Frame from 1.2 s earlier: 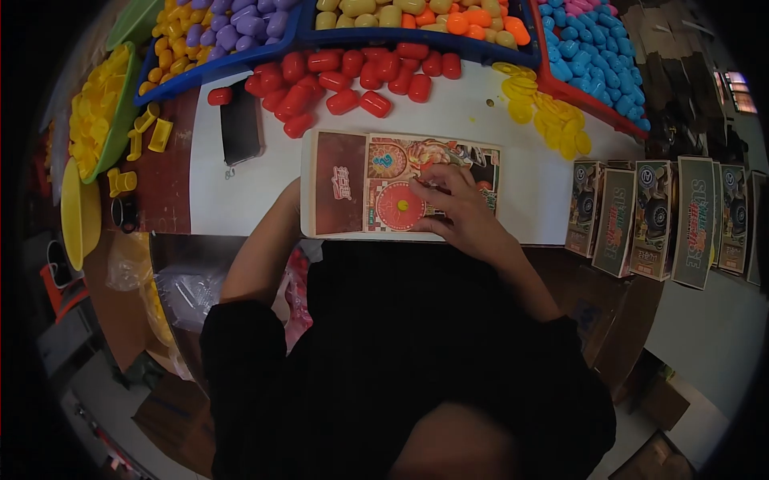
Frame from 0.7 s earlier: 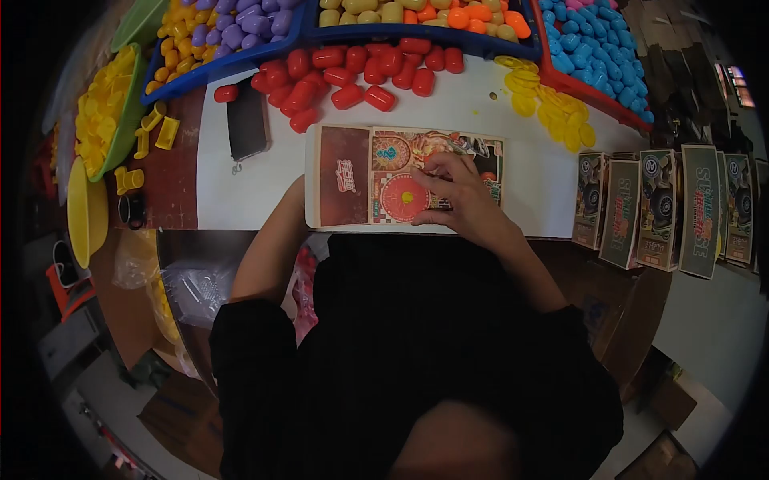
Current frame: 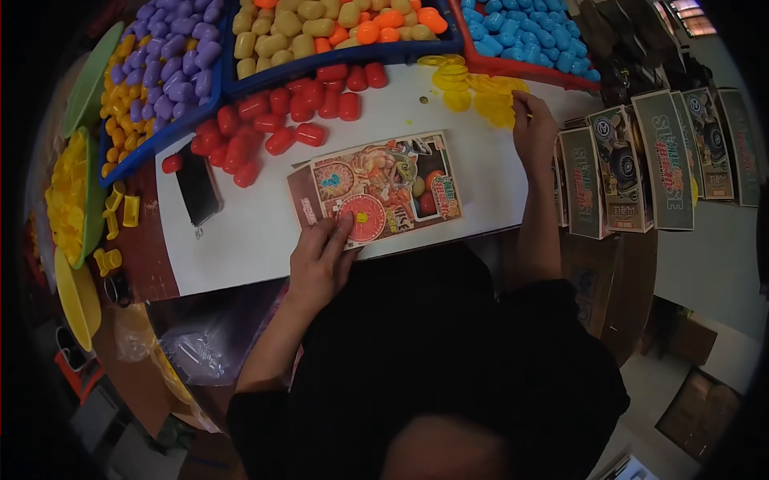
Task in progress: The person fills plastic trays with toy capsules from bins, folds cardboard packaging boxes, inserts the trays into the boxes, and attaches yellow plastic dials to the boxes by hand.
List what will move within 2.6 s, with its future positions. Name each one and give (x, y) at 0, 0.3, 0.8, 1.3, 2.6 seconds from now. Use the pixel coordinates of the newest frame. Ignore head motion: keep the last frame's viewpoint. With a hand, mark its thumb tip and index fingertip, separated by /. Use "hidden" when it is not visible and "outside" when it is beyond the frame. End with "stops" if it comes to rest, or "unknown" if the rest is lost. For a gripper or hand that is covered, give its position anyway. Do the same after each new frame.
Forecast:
colorful printed cardboard toy box: (376, 196) (378, 190) (371, 190) (371, 189) (405, 197)
yellow plastic dial: hidden hidden (389, 194) (371, 210) (389, 210)
left hand: (352, 254)/(350, 214) (369, 246)/(367, 210) (362, 240)/(357, 207) (363, 239)/(344, 188) (283, 152)/(246, 117)
right hand: (516, 101)/(517, 93) (472, 105)/(475, 102) (400, 201)/(401, 185) (380, 228)/(384, 205) (372, 281)/(372, 224)

